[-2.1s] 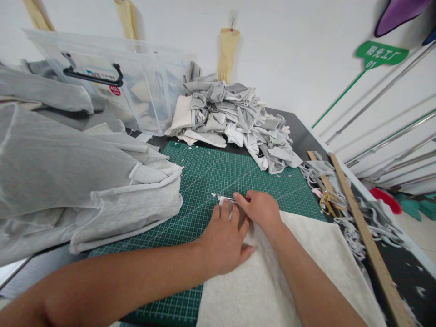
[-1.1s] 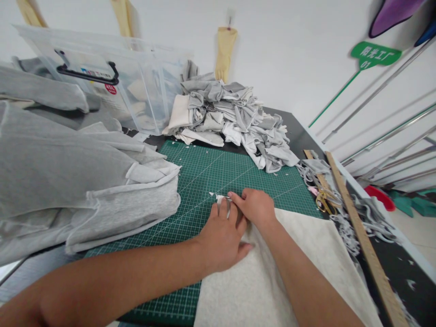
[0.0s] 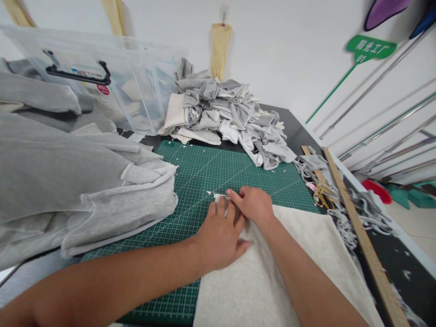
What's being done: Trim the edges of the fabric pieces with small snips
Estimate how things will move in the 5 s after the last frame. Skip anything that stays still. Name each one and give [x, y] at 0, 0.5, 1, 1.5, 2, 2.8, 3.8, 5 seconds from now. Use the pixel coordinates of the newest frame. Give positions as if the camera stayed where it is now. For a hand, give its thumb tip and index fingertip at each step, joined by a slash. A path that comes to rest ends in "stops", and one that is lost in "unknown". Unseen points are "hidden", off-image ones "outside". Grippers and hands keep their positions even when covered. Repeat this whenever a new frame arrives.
small thread snips: [231, 196] [231, 196] [231, 196] [231, 196] [232, 197] [232, 196] [237, 189] [229, 194]

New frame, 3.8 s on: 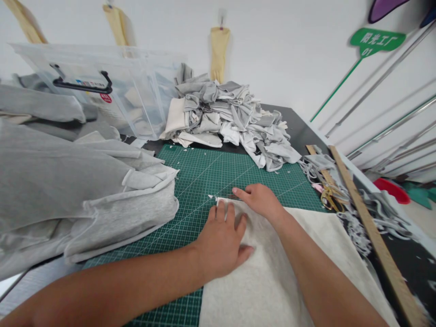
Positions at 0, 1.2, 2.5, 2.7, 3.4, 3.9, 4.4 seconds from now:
small thread snips: [238, 193] [230, 198] [226, 198] stops
right hand: [234, 188]/[247, 203] [228, 193]/[242, 201] [224, 193]/[238, 200] stops

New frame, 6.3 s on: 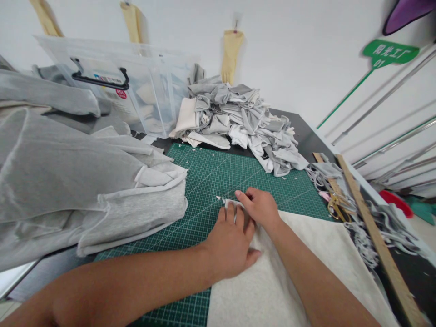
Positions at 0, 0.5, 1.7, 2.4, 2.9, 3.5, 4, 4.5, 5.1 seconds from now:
small thread snips: [242, 198] [292, 215] outside outside outside [281, 194] [296, 184] [283, 188] [278, 176]
large cream fabric piece: [283, 279] [283, 279] [273, 289] [268, 272] [225, 270] [105, 173] stops
narrow white fabric strip: [260, 153] [260, 153] [260, 153] [260, 153] [260, 153] [260, 153] [270, 161] [264, 202] [256, 213]
left hand: [262, 251]/[252, 215] [268, 320]/[268, 268] [243, 326]/[238, 269] [267, 279]/[255, 229] [203, 222]/[204, 213] [212, 182]/[213, 168] [276, 171]/[276, 164] [275, 246]/[270, 245] [269, 221]/[267, 220]
right hand: [237, 191]/[248, 204] [276, 211]/[284, 213] outside unknown

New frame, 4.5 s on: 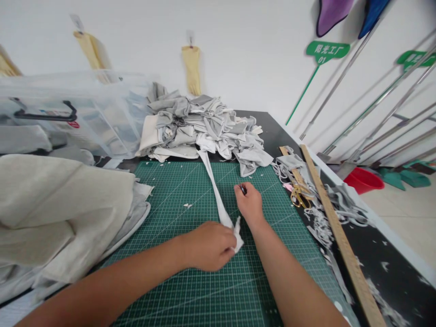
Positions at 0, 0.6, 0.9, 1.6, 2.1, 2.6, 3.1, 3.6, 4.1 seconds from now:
small thread snips: [243, 189] [242, 176] [233, 196] [251, 199] [268, 198] [257, 196] [265, 191] [262, 194] [267, 196]
narrow white fabric strip: [221, 207] [208, 220] [203, 234] stops
gray hemmed fabric piece: [251, 162] [252, 161] [244, 177] [226, 203] [236, 207] [220, 200] [229, 200] stops
left hand: [233, 248]/[230, 247] [228, 224]/[228, 223] [217, 202]/[218, 192] [216, 206]/[216, 187] [206, 208]/[209, 212] [172, 176]/[179, 153] [206, 210]/[207, 209] [211, 209]/[214, 196] [192, 207]/[202, 210]
right hand: [238, 185]/[238, 188] [240, 176]/[244, 177] [229, 201]/[227, 202] [243, 197]/[243, 199] [262, 192]/[264, 207] [245, 195]/[235, 201] [247, 196]/[256, 201] [246, 197]/[253, 202] [252, 196]/[258, 200]

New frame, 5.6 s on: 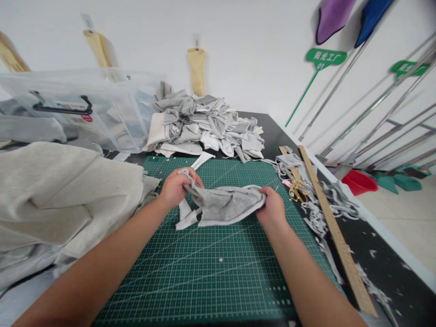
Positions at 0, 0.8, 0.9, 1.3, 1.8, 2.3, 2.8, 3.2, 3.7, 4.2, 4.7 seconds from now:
small thread snips: hidden [258, 192] [257, 192] [275, 186] [250, 192] [256, 193] [269, 191] [252, 192] [257, 195] [241, 200] [256, 194]
gray hemmed fabric piece: [225, 203] [217, 208] [219, 208] [219, 191] [215, 196] [220, 199] [229, 202] [222, 237] [224, 226] [216, 220] [219, 200]
left hand: [193, 184]/[199, 187] [199, 174]/[196, 172] [209, 184]/[204, 175] [202, 180]/[204, 154] [193, 185]/[196, 173] [211, 211]/[216, 199] [216, 218]/[213, 221] [218, 205]/[218, 198] [214, 195]/[213, 198] [210, 183]/[209, 191] [200, 184]/[207, 182]
right hand: [258, 189]/[263, 192] [249, 193]/[252, 191] [249, 194]/[252, 190] [261, 195]/[270, 184] [245, 197]/[246, 194] [249, 193]/[252, 194] [259, 189]/[262, 189] [240, 194]/[244, 190] [245, 188]/[250, 186] [233, 206]/[236, 198] [241, 192]/[249, 193]

